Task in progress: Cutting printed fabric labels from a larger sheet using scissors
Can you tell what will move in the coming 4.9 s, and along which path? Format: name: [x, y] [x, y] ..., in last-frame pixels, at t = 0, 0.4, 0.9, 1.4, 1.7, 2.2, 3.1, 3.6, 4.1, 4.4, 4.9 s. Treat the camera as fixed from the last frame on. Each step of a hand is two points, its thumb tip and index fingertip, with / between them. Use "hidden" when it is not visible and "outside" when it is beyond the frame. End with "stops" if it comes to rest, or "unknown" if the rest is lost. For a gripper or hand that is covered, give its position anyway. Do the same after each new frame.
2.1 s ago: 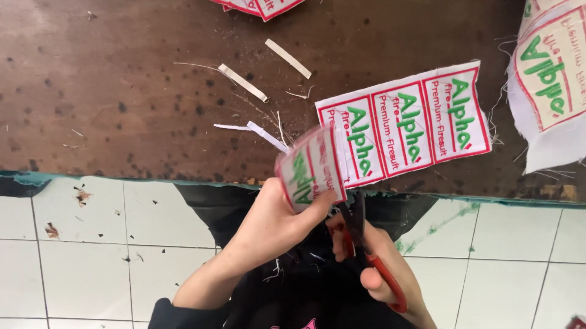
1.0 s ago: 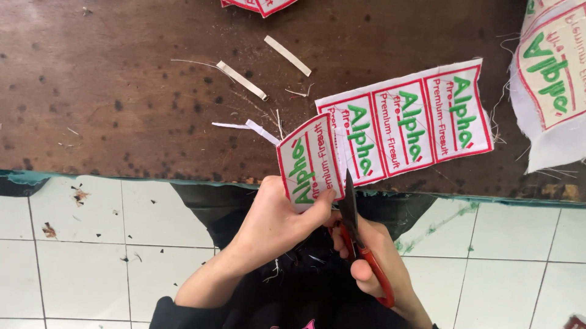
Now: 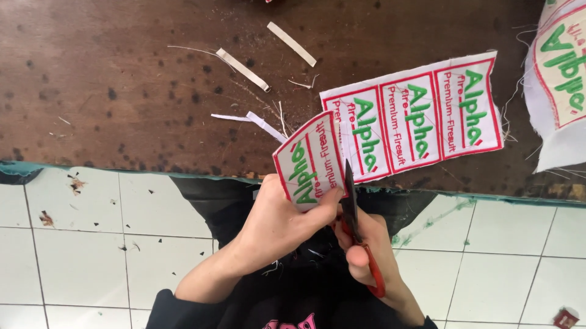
red-handled scissors: [357, 236] [357, 235] [357, 234] [357, 233] [359, 235] [358, 235] [364, 233] [383, 228] [392, 223] [372, 235] [361, 241]
single Alpha fabric label: [310, 161] [315, 165] [316, 167] [317, 173] [321, 182] [322, 185] [332, 209] [322, 242] [333, 225] [304, 216] [293, 200]
left hand: [334, 192]/[319, 204] [339, 195]/[325, 207] [334, 178]/[327, 199] [334, 184]/[327, 204] [337, 192]/[329, 211] [333, 177]/[319, 198] [347, 199]/[318, 218] [331, 240]/[315, 234] [365, 271]/[378, 200] [344, 213]/[357, 224] [332, 192]/[336, 186]
right hand: [362, 258]/[322, 217] [362, 256]/[341, 237] [362, 260]/[325, 216] [359, 258]/[327, 223] [360, 257]/[326, 219] [358, 260]/[331, 230] [372, 261]/[328, 222] [349, 219]/[349, 220] [366, 211]/[356, 207] [375, 262]/[347, 251] [370, 271]/[325, 228]

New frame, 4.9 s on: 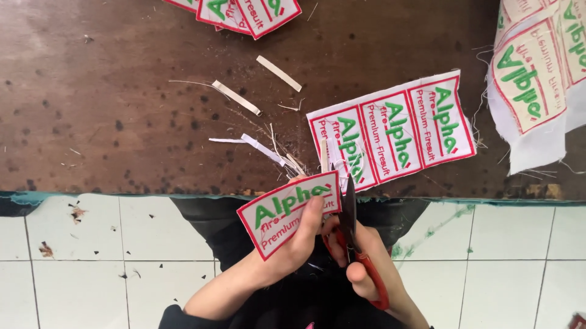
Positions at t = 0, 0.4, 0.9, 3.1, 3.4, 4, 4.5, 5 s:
red-handled scissors: [353, 247] [349, 247] [347, 243] [364, 232] [363, 238] [362, 249] [367, 246] [387, 244]
single Alpha fabric label: [288, 212] [284, 212] [280, 210] [214, 189] [190, 103] outside outside [214, 40]
left hand: [324, 202]/[328, 196] [316, 201]/[320, 200] [317, 197]/[312, 186] [263, 188]/[264, 172] [207, 140]/[212, 147] outside/[177, 24] [184, 0]/[173, 36] [355, 170]/[331, 111]
right hand: [360, 272]/[320, 237] [355, 275]/[317, 238] [352, 266]/[322, 241] [367, 256]/[337, 226] [360, 257]/[337, 234] [357, 266]/[338, 241] [363, 263]/[342, 238] [388, 257]/[358, 237]

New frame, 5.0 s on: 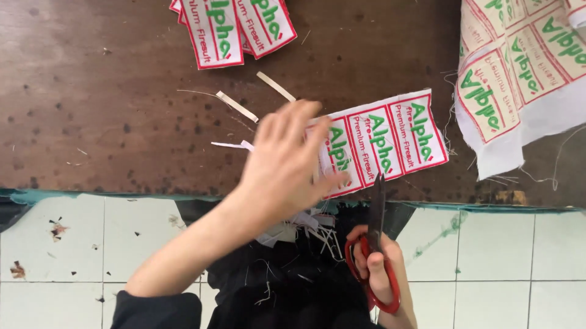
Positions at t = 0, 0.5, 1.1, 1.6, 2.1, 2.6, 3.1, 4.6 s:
red-handled scissors: [375, 245] [369, 259] [366, 262] [357, 257] [353, 252] [344, 249] [342, 249] [337, 245]
strip of Alpha fabric labels: [377, 143] [356, 140] [342, 153] [343, 157] [325, 156] [326, 157] [327, 156] [328, 164]
left hand: [344, 173]/[322, 120] [325, 191]/[321, 118] [326, 204]/[306, 129] [329, 201]/[312, 141] [310, 221]/[313, 220] [316, 201]/[313, 211] [315, 202]/[313, 206] [311, 197]/[312, 194]
right hand: [376, 254]/[348, 241] [394, 280]/[345, 268] [396, 277]/[348, 283] [376, 269]/[336, 271] [362, 271]/[334, 260] [350, 266]/[316, 246] [350, 264]/[323, 253] [340, 264]/[320, 249]

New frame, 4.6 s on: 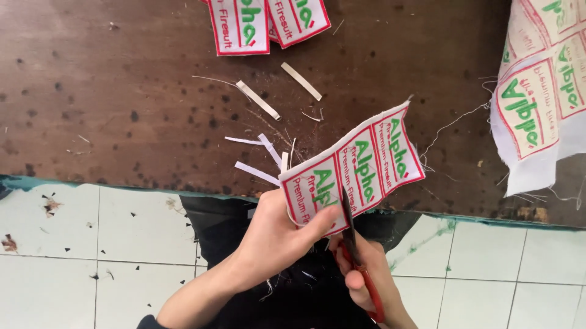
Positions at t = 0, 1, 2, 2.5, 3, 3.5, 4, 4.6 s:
red-handled scissors: [355, 256] [355, 250] [357, 254] [354, 248] [353, 245] [362, 262] [362, 256] [378, 267]
strip of Alpha fabric labels: [355, 172] [362, 183] [364, 197] stops
left hand: [335, 207]/[335, 203] [335, 207]/[340, 210] [331, 191]/[316, 206] [332, 192]/[315, 209] [331, 192]/[314, 208] [327, 199]/[306, 211] [331, 197]/[317, 210] [327, 201]/[318, 200]
right hand: [363, 281]/[333, 255] [361, 270]/[320, 240] [373, 286]/[343, 269] [365, 272]/[342, 264] [358, 265]/[313, 240] [391, 291]/[344, 278] [376, 282]/[311, 232] [396, 303]/[353, 259]

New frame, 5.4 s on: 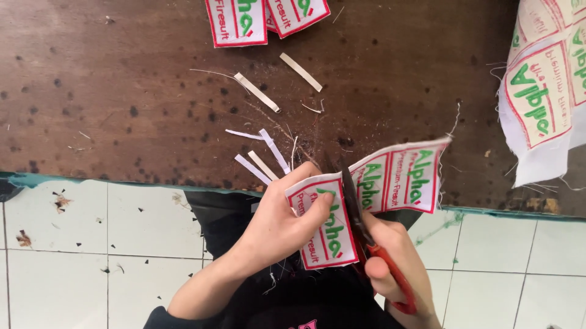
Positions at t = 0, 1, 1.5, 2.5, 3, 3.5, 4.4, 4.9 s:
red-handled scissors: [366, 241] [368, 221] [366, 220] [386, 226] [368, 228] [360, 248] [354, 253] [355, 252]
strip of Alpha fabric labels: [369, 194] [376, 180] [380, 177] [386, 154] stops
single Alpha fabric label: hidden hidden hidden [321, 229] [309, 227] [280, 205] [288, 209] [287, 208]
left hand: [331, 194]/[319, 204] [339, 172]/[332, 180] [340, 168]/[331, 180] [308, 194]/[316, 204] [338, 231]/[350, 222] [324, 202]/[347, 217] [337, 200]/[333, 220] [336, 198]/[333, 221]
right hand: [376, 267]/[328, 217] [391, 246]/[323, 199] [396, 242]/[327, 213] [360, 222]/[352, 214] [345, 223]/[348, 247] [354, 274]/[327, 222] [358, 278]/[319, 226] [363, 281]/[321, 238]

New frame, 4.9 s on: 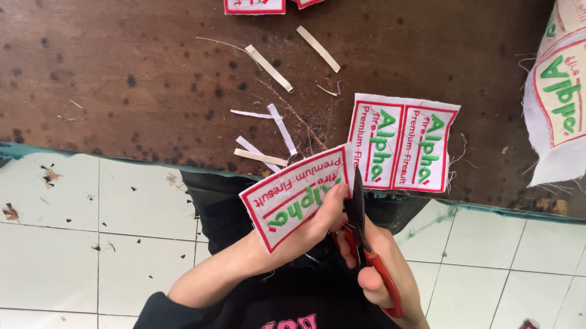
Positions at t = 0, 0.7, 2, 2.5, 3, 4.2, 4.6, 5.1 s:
red-handled scissors: [364, 245] [358, 236] [359, 234] [357, 231] [360, 228] [363, 248] stops
single Alpha fabric label: [296, 196] [295, 195] [304, 209] [303, 211] [308, 213] [303, 177] [308, 172] [311, 170]
left hand: [349, 188]/[343, 211] [349, 190]/[326, 211] [334, 194]/[323, 211] [352, 214]/[332, 227] [355, 220]/[332, 233] [329, 193]/[324, 206] [327, 193]/[323, 204] [329, 191]/[311, 205]
right hand: [378, 277]/[326, 228] [370, 265]/[330, 236] [370, 278]/[330, 236] [367, 272]/[327, 205] [372, 263]/[338, 238] [377, 279]/[324, 229] [373, 285]/[327, 242] [376, 279]/[332, 244]

